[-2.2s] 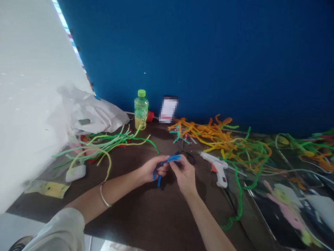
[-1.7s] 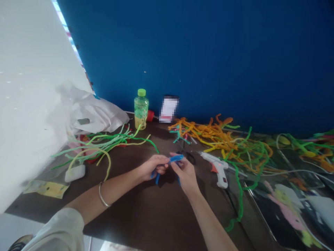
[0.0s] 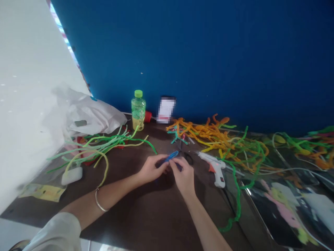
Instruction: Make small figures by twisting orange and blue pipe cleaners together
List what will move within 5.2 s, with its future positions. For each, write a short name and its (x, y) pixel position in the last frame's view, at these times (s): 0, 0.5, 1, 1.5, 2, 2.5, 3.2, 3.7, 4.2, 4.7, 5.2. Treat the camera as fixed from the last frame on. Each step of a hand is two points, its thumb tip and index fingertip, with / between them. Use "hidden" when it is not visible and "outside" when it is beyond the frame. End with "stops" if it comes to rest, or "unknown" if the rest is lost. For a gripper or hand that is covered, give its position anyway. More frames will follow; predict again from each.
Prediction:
left hand: (169, 163)/(172, 159) (168, 158)/(168, 161) (168, 161)/(165, 167) (168, 161)/(165, 167) (169, 161)/(165, 168) (167, 159)/(165, 164) (167, 157)/(164, 158) (169, 163)/(167, 164) (168, 162)/(167, 164) (168, 161)/(167, 164) (169, 161)/(170, 165)
right hand: (171, 160)/(169, 162) (176, 158)/(174, 158) (178, 158)/(173, 161) (178, 158)/(173, 159) (178, 158)/(173, 159) (178, 158)/(174, 158) (179, 156)/(175, 156) (180, 156)/(175, 158) (180, 155)/(174, 157) (177, 156)/(174, 158) (181, 156)/(177, 154)

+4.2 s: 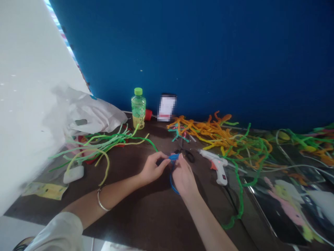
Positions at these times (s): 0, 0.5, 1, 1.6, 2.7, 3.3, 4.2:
left hand: (169, 160)/(168, 162) (169, 159)/(168, 162) (170, 158)/(171, 163) (166, 160)/(172, 155) stops

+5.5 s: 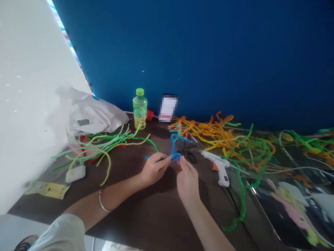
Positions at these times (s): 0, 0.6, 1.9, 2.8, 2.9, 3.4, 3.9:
blue pipe cleaner figure: (175, 156) (175, 158) (172, 155) (168, 151) (167, 151) (168, 156) (166, 154)
left hand: (167, 162)/(174, 157) (165, 163)/(174, 158) (168, 157)/(166, 166) (164, 154)/(163, 156) (162, 154)/(161, 155) (163, 159)/(161, 161) (161, 157)/(160, 159)
right hand: (181, 158)/(177, 158) (179, 156)/(176, 158) (177, 161)/(175, 156) (173, 161)/(168, 156) (175, 159)/(169, 153) (169, 160)/(163, 154) (171, 160)/(166, 155)

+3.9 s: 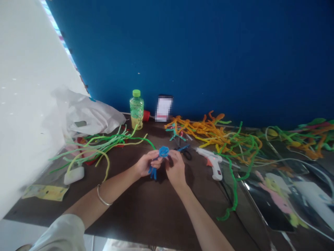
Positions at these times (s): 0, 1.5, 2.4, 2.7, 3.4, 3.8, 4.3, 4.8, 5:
blue pipe cleaner figure: (163, 152) (166, 155) (170, 163) (172, 166) (171, 166) (172, 167) (171, 165) (169, 162) (169, 162)
left hand: (159, 154)/(158, 156) (162, 156)/(168, 159) (166, 162)/(168, 170) (167, 164)/(169, 173) (167, 164)/(169, 173) (167, 164)/(168, 174) (167, 162)/(168, 172) (164, 161)/(167, 170) (164, 162)/(167, 170)
right hand: (168, 157)/(164, 153) (168, 158)/(166, 161) (180, 155)/(176, 159) (181, 154)/(176, 156) (183, 154)/(175, 155) (181, 155)/(177, 157) (196, 154)/(181, 152) (180, 153)/(179, 152) (181, 153)/(180, 154)

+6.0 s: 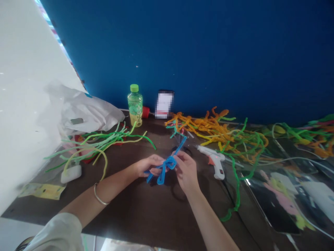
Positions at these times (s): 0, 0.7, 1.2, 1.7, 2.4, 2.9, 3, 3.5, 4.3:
right hand: (174, 156)/(174, 154) (178, 155)/(176, 157) (178, 156)/(176, 156) (178, 155)/(176, 157) (180, 155)/(176, 155) (176, 156)/(177, 156) (177, 155)/(177, 156) (180, 154)/(178, 157) (185, 156)/(182, 156)

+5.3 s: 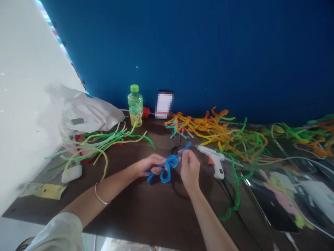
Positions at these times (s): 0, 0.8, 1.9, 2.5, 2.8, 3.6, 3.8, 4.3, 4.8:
blue pipe cleaner figure: (171, 162) (164, 149) (160, 145) (160, 151) (168, 157) (160, 144) (158, 142) (159, 142) (161, 144)
left hand: (166, 161)/(167, 169) (160, 147)/(160, 153) (156, 147)/(156, 150) (154, 154)/(153, 156) (163, 158)/(160, 162) (156, 146)/(158, 149) (154, 144)/(155, 147) (154, 142)/(155, 145) (156, 147)/(158, 147)
right hand: (185, 150)/(178, 154) (191, 149)/(189, 145) (163, 152)/(163, 152) (165, 151)/(165, 153) (167, 146)/(169, 147) (161, 147)/(163, 148) (164, 148)/(159, 147) (170, 151)/(158, 149) (176, 156)/(161, 153)

